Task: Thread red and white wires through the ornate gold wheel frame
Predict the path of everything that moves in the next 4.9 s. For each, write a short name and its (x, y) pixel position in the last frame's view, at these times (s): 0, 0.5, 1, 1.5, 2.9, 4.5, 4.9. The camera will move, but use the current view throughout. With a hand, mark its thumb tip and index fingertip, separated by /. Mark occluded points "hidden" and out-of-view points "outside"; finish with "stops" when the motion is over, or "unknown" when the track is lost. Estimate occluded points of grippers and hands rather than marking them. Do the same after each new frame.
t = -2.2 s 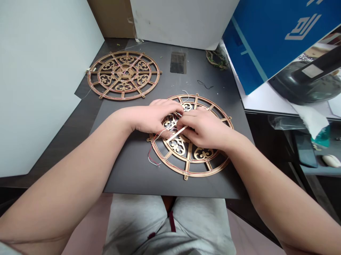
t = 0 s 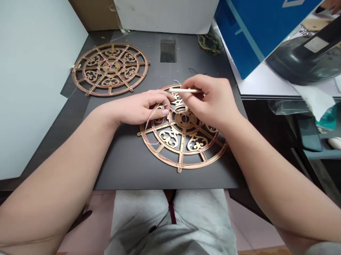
ornate gold wheel frame: (185, 120) (182, 124) (181, 123) (182, 123) (181, 126) (177, 124) (179, 117)
thin wooden stick: (198, 91) (193, 98) (186, 118) (192, 108) (192, 101) (184, 105) (267, 33)
red and white wires: (153, 115) (158, 114) (158, 114) (155, 112) (158, 123) (152, 143) (168, 140)
left hand: (169, 115)/(166, 116) (172, 115)/(166, 114) (173, 115)/(167, 114) (173, 114)/(165, 114) (166, 129)/(164, 128) (158, 116)/(167, 104) (165, 120)/(165, 103)
right hand: (182, 95)/(180, 95) (186, 101)/(186, 102) (181, 124)/(176, 127) (184, 115)/(178, 116) (184, 104)/(182, 104) (179, 109)/(173, 110) (236, 41)/(228, 56)

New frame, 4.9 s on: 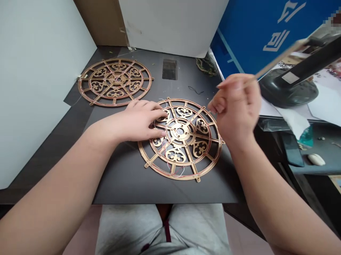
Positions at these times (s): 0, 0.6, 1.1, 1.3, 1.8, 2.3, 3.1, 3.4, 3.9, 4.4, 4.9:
ornate gold wheel frame: (180, 131) (175, 126) (174, 126) stops
thin wooden stick: (255, 78) (219, 95) (209, 107) (207, 107) (197, 111) (200, 104) (192, 113) (192, 114) (192, 115) (192, 114) (212, 101)
red and white wires: (168, 152) (175, 151) (173, 152) (173, 152) (170, 157) (169, 158) (167, 161) (166, 161) (167, 161) (169, 163) (169, 166)
left hand: (167, 134)/(167, 117) (165, 135)/(154, 120) (164, 135)/(156, 117) stops
right hand: (232, 80)/(225, 88) (224, 76)/(208, 110) (213, 83)/(200, 118) (212, 82)/(199, 118) (199, 86)/(197, 115) (182, 99)/(187, 122) (182, 106)/(184, 119) (182, 108)/(184, 119) (179, 104)/(184, 117) (182, 105)/(185, 117) (197, 93)/(195, 114)

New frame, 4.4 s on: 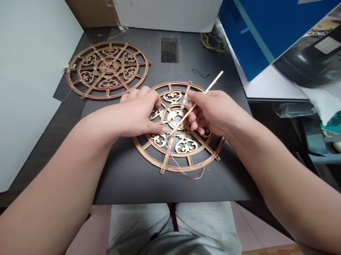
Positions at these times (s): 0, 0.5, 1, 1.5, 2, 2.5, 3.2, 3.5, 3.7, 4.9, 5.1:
thin wooden stick: (198, 101) (225, 82) (220, 87) (221, 85) (221, 86) (220, 86) (221, 86) (221, 85) (221, 85) (231, 90) (221, 99)
red and white wires: (173, 159) (172, 162) (170, 159) (152, 160) (149, 158) (147, 157) (147, 148) (145, 138) (145, 138) (178, 156) (179, 155)
left hand: (166, 130)/(157, 109) (166, 130)/(156, 110) (181, 131)/(162, 132) (174, 136)/(164, 138) (171, 136)/(164, 140) (171, 136)/(165, 139) (174, 130)/(166, 130) (169, 118)/(160, 117) (164, 114)/(155, 115) (179, 132)/(174, 132) (178, 132)/(174, 132)
right hand: (185, 91)/(189, 106) (205, 72)/(202, 101) (218, 65)/(210, 89) (214, 65)/(207, 90) (219, 60)/(205, 93) (215, 62)/(205, 92) (215, 62)/(207, 92) (218, 60)/(207, 91) (214, 64)/(204, 94) (224, 63)/(224, 109) (190, 109)/(202, 117)

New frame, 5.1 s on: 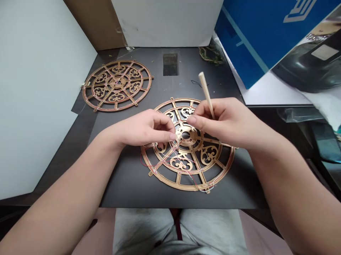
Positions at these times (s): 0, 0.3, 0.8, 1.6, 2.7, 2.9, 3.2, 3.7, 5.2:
ornate gold wheel frame: (186, 135) (186, 135) (184, 133) (184, 132) (184, 130) (184, 130) (184, 130) (183, 126) (181, 125)
thin wooden stick: (212, 112) (216, 108) (200, 109) (196, 112) (196, 109) (194, 109) (195, 110) (202, 100) (202, 109)
red and white wires: (180, 161) (179, 162) (172, 172) (172, 177) (173, 172) (172, 170) (169, 163) (162, 154) (175, 175)
left hand: (177, 140)/(174, 140) (177, 143)/(173, 143) (177, 143)/(171, 142) (178, 138)/(169, 141) (174, 145)/(176, 133) (173, 139)/(173, 127) (152, 98)/(143, 98) unknown
right hand: (184, 122)/(198, 127) (193, 109)/(203, 119) (192, 110)/(202, 117) (189, 113)/(199, 119) (190, 112)/(197, 118) (190, 112)/(196, 117) (191, 113)/(198, 118) (193, 101)/(196, 102) (193, 112)/(187, 110)

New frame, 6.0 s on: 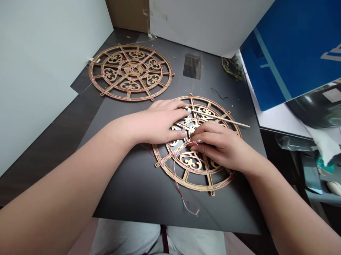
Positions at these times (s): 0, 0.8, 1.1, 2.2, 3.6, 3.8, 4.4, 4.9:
ornate gold wheel frame: (195, 137) (194, 136) (194, 136) (197, 136) (200, 140) (205, 139) (209, 140) (210, 140)
red and white wires: (175, 166) (172, 161) (169, 158) (166, 152) (173, 146) (178, 143) (180, 140) (182, 137)
left hand: (187, 135)/(189, 116) (186, 137)/(190, 120) (186, 137)/(190, 120) (187, 138)/(189, 118) (183, 133)/(189, 122) (187, 139)/(191, 126) (196, 134)/(190, 132) (195, 134)/(192, 130)
right hand: (194, 148)/(189, 146) (193, 140)/(193, 143) (192, 138)/(191, 141) (195, 145)/(190, 144) (202, 129)/(203, 129) (203, 128)/(204, 129) (202, 137)/(199, 134) (193, 134)/(193, 135)

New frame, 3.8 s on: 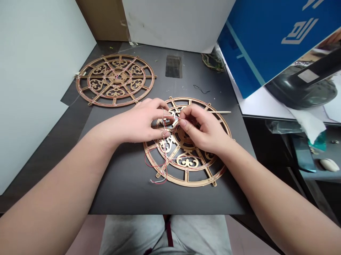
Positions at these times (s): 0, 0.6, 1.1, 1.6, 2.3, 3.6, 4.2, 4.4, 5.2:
red and white wires: (165, 140) (167, 138) (169, 135) (172, 140) (167, 139) stops
left hand: (169, 135)/(174, 123) (176, 130)/(173, 129) (175, 129)/(173, 126) (170, 129)/(177, 117) (172, 141)/(177, 115) stops
right hand: (180, 123)/(182, 124) (183, 132)/(180, 129) (175, 131)/(176, 131) (174, 132)/(178, 134) (175, 130)/(179, 133) (177, 123)/(180, 126) (177, 131)/(179, 131) (178, 130)/(180, 133) (177, 130)/(178, 131)

